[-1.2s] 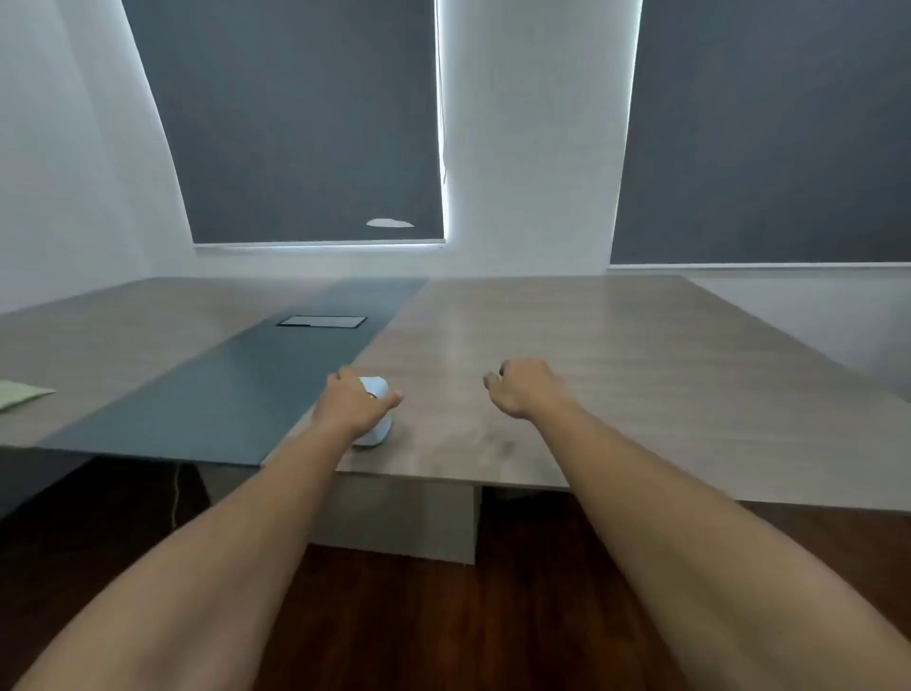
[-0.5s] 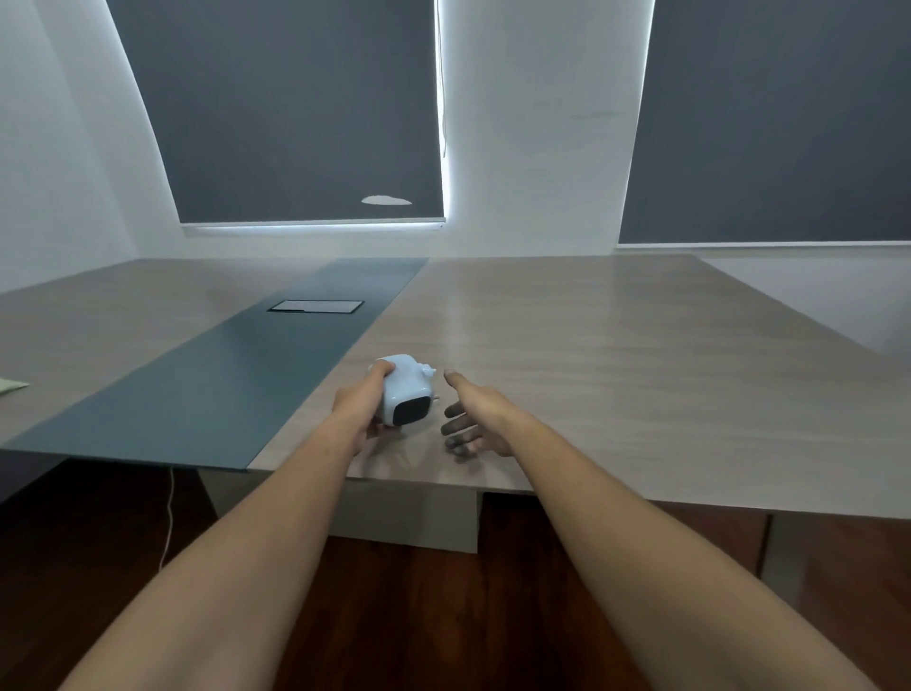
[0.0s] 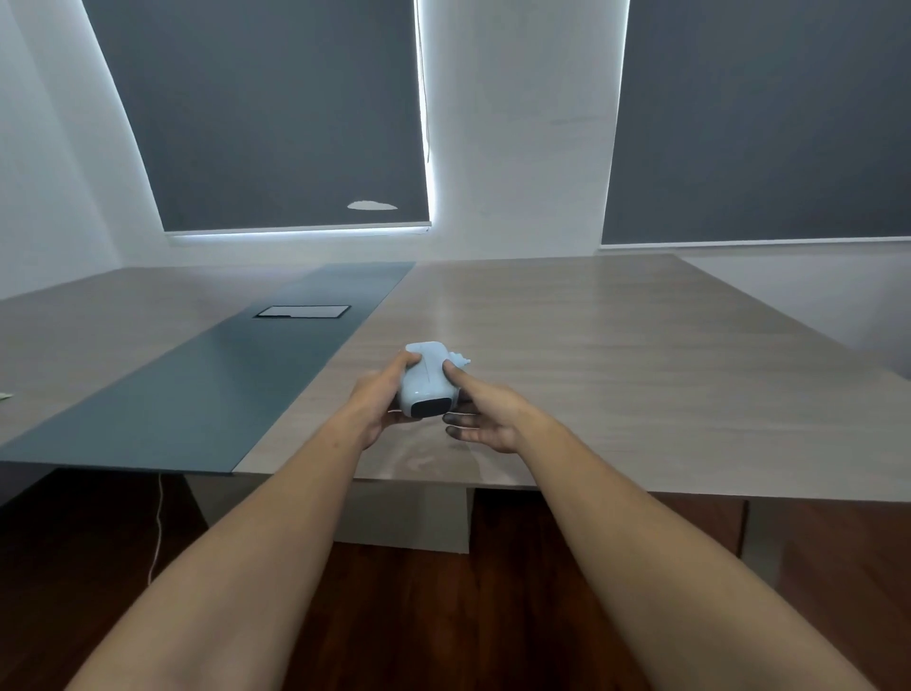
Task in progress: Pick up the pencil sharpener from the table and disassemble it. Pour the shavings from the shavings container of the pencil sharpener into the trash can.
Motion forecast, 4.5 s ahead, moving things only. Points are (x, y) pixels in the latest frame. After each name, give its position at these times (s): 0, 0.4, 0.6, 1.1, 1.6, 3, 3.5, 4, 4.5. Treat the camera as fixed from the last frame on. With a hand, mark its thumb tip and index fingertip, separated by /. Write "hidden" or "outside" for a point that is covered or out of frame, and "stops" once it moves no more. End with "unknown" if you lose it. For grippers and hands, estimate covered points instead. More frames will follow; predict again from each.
light blue pencil sharpener: (428, 380) (435, 378) (442, 386) (457, 399) (457, 410) hidden hidden hidden hidden
translucent shavings container: hidden (494, 383) (515, 394) (564, 392) (732, 419) outside outside outside outside
left hand: (420, 358)/(421, 371) (430, 362)/(423, 369) (447, 383)/(417, 372) (478, 383)/(424, 360) (670, 379)/(636, 372) outside outside outside (878, 654)/(855, 640)
right hand: (440, 365)/(438, 399) (501, 364)/(503, 379) (521, 386)/(528, 387) (570, 393)/(585, 381) (758, 423)/(756, 406) outside outside outside outside

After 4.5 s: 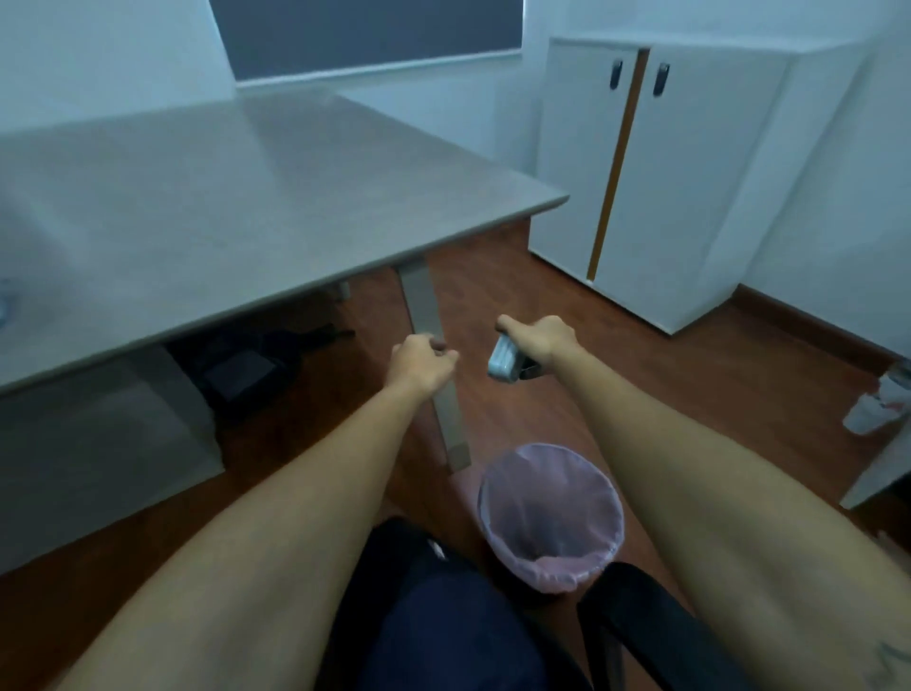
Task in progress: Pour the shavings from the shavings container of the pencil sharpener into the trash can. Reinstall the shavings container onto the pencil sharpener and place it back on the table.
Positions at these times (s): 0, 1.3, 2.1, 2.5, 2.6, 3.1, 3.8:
translucent shavings container: (505, 358) (49, 245) (27, 229) (24, 227) (27, 233) hidden hidden
left hand: (453, 349)/(447, 349) outside outside outside outside outside outside
right hand: (493, 322)/(512, 348) (11, 203)/(70, 218) (16, 188)/(55, 225) (19, 188)/(53, 222) (16, 193)/(45, 223) outside outside

